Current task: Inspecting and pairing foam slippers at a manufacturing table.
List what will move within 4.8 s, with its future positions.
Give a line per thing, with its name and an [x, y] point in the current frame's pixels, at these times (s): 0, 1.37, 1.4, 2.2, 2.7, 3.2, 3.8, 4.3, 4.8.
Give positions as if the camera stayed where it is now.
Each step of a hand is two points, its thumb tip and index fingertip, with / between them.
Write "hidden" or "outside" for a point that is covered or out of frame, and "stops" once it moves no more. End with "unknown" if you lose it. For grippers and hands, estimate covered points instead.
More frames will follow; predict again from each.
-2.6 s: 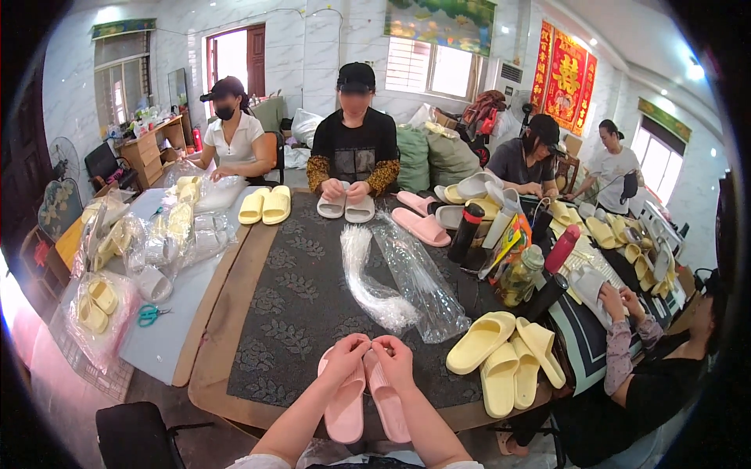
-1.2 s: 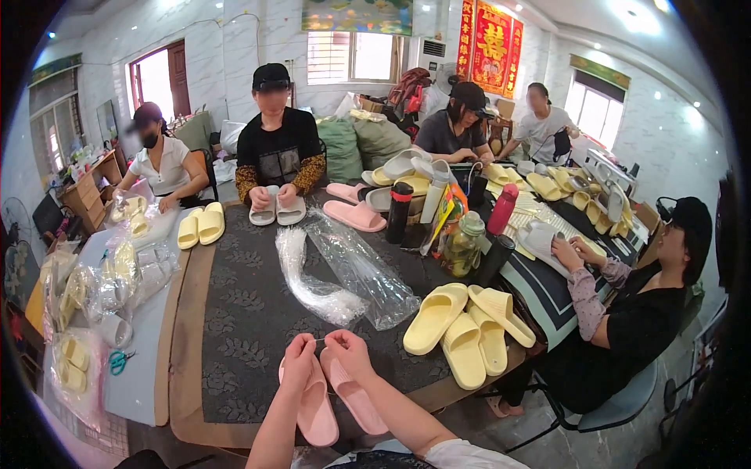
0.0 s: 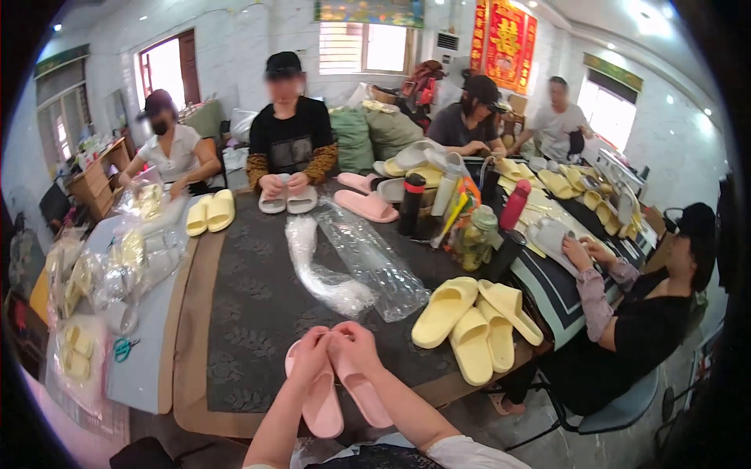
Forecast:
pair of pink foam slippers: [338, 387] [338, 387] [338, 387] [336, 388] [351, 392] [484, 302] [463, 308] [560, 262] [560, 262]
left hand: [327, 333]/[329, 332] [316, 332]/[318, 334] [319, 332]/[321, 334] [305, 322]/[309, 324] [302, 330]/[304, 324] [282, 344]/[280, 340] [286, 346]/[283, 341] [288, 344]/[286, 340] [282, 341]/[282, 336]
right hand: [336, 334]/[335, 332] [331, 335]/[331, 333] [332, 335]/[332, 333] [355, 389]/[368, 380] [368, 385]/[375, 378] [498, 301]/[506, 300] [465, 313]/[480, 304] [360, 321]/[363, 320] [362, 323]/[363, 321]

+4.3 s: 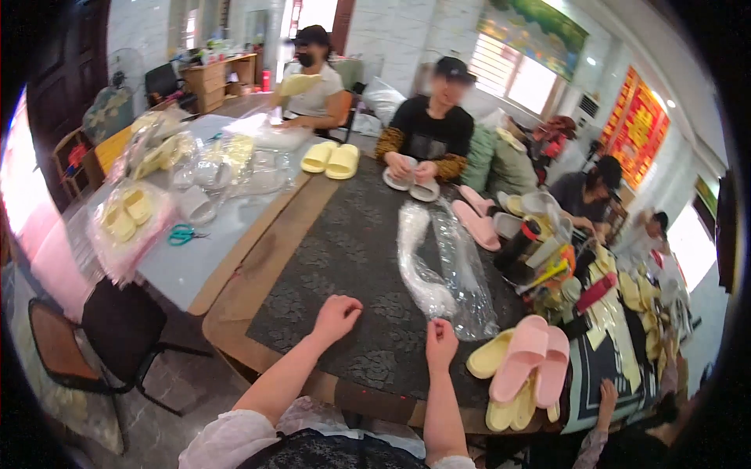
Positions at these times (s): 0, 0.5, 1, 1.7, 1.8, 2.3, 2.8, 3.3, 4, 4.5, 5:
yellow foam slipper: [489, 355] [489, 355] [489, 355] [489, 355] [489, 355] [543, 351] [434, 361] [329, 346] [358, 372] stops
yellow foam slipper: [553, 409] [553, 409] [553, 409] [553, 409] [553, 409] [569, 374] [455, 419] [403, 375] [410, 377] [404, 383] [401, 386]
left hand: [361, 312]/[361, 308] [357, 306]/[359, 302] [314, 319]/[318, 317] [356, 327]/[355, 311] [354, 327]/[353, 312] [352, 326]/[352, 311] [372, 352]/[379, 308] [315, 335]/[330, 311] [391, 338]/[396, 321] [397, 313]/[397, 310] [400, 310]/[397, 307]
right hand: [433, 324]/[435, 325] [433, 327]/[434, 326] [431, 328]/[432, 327] [471, 339]/[483, 333] [498, 348]/[513, 343] [547, 365]/[562, 362] [455, 382]/[480, 371] [420, 373]/[430, 359] [428, 383]/[439, 370] [424, 385]/[434, 378] [410, 327]/[412, 329]

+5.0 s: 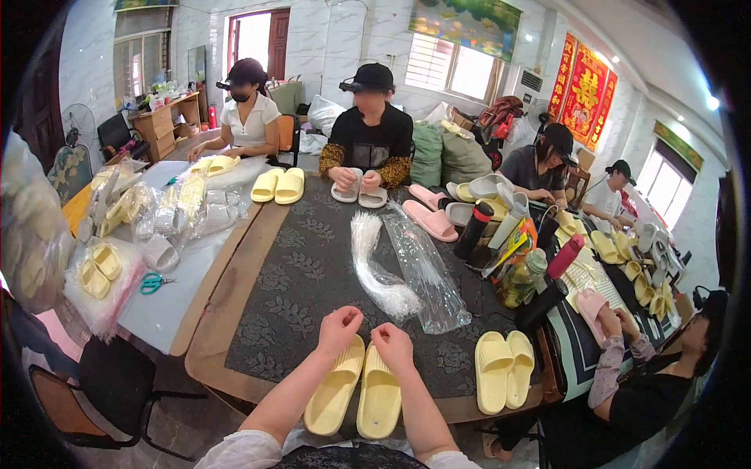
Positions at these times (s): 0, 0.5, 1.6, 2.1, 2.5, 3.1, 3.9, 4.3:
left hand: [360, 316]/[358, 314] [363, 323]/[361, 320] [368, 332]/[367, 329] stops
right hand: [375, 331]/[378, 333] [390, 324]/[389, 329] [385, 327]/[386, 328] [381, 329]/[382, 330] [375, 332]/[376, 329] stops

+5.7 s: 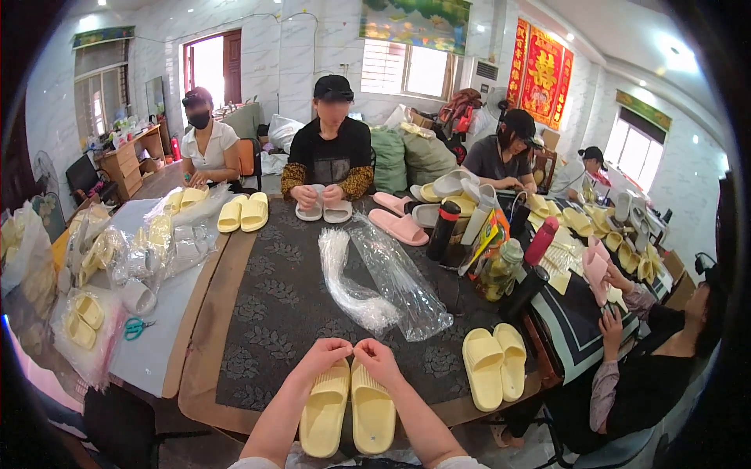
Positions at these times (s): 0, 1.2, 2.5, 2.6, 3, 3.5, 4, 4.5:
yellow foam slipper: [325, 408] [325, 408] [340, 408] [342, 409] [361, 409] [472, 379] [495, 373] [494, 377]
yellow foam slipper: [372, 406] [372, 406] [380, 389] [380, 389] [398, 382] [510, 359] [525, 357] [520, 361]
thin clear plastic tie: [353, 348] [357, 350] [328, 345] [329, 347] hidden hidden hidden hidden
left hand: [351, 350]/[353, 352] [354, 351]/[354, 352] [305, 333]/[305, 334] [306, 335]/[306, 336] [307, 344]/[310, 344] [306, 343]/[310, 343] [304, 345]/[308, 346] [304, 347]/[308, 350]
right hand: [355, 351]/[356, 352] [360, 353]/[361, 354] [348, 413]/[371, 407] [347, 409]/[367, 401] [374, 395]/[385, 395] [493, 371]/[499, 377] [511, 362]/[518, 369] [506, 372]/[518, 372]

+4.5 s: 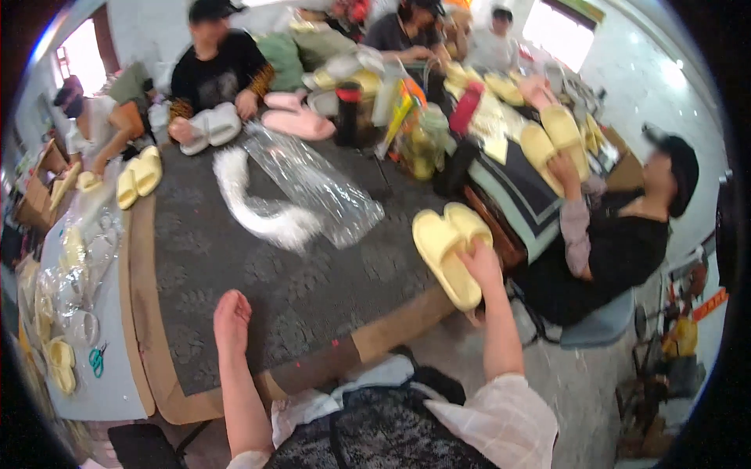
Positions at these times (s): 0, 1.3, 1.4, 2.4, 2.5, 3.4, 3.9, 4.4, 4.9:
yellow foam slipper: hidden hidden hidden [52, 178] [52, 178] [52, 178] [52, 178] [52, 178] [115, 200]
yellow foam slipper: hidden hidden hidden [44, 190] [44, 190] [44, 190] [44, 190] [44, 190] [102, 154]
left hand: [231, 294]/[236, 296] [242, 295]/[246, 297] [246, 295]/[250, 298] [259, 292]/[263, 292] [260, 292]/[264, 292] [260, 286]/[264, 285] [252, 284]/[245, 278] [138, 226]/[128, 222] [113, 211]/[115, 209]
right hand: [458, 252]/[471, 248] [455, 306]/[461, 292] [406, 292]/[409, 278] [312, 228]/[315, 220] [317, 227]/[319, 218] [315, 234]/[318, 235] [336, 221]/[336, 224] [334, 225]/[335, 228] [327, 234]/[329, 236]

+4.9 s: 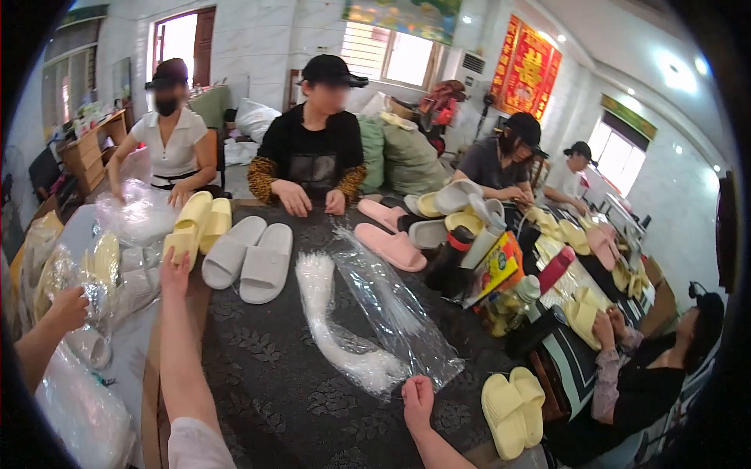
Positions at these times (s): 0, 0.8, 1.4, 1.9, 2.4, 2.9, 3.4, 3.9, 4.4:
yellow foam slipper: [181, 245] outside outside outside outside outside [331, 462] stops
yellow foam slipper: [194, 216] outside outside [334, 459] [415, 446] [389, 462] [381, 452] [378, 442] [378, 442]
thin clear plastic tie: hidden [398, 382] [480, 462] hidden hidden hidden hidden [359, 464] [345, 468]
left hand: [173, 249]/[175, 246] [299, 390]/[287, 385] [355, 468]/[341, 431] outside/[345, 450] [291, 468]/[304, 455] [313, 453]/[336, 444] [337, 449]/[340, 434] outside/[353, 462] [318, 450]/[311, 443]
right hand: [409, 382]/[409, 384] [416, 375]/[412, 377] outside [330, 432]/[339, 403] [425, 423]/[429, 407] [399, 446]/[396, 435] [400, 446]/[406, 420] outside/[361, 445] outside

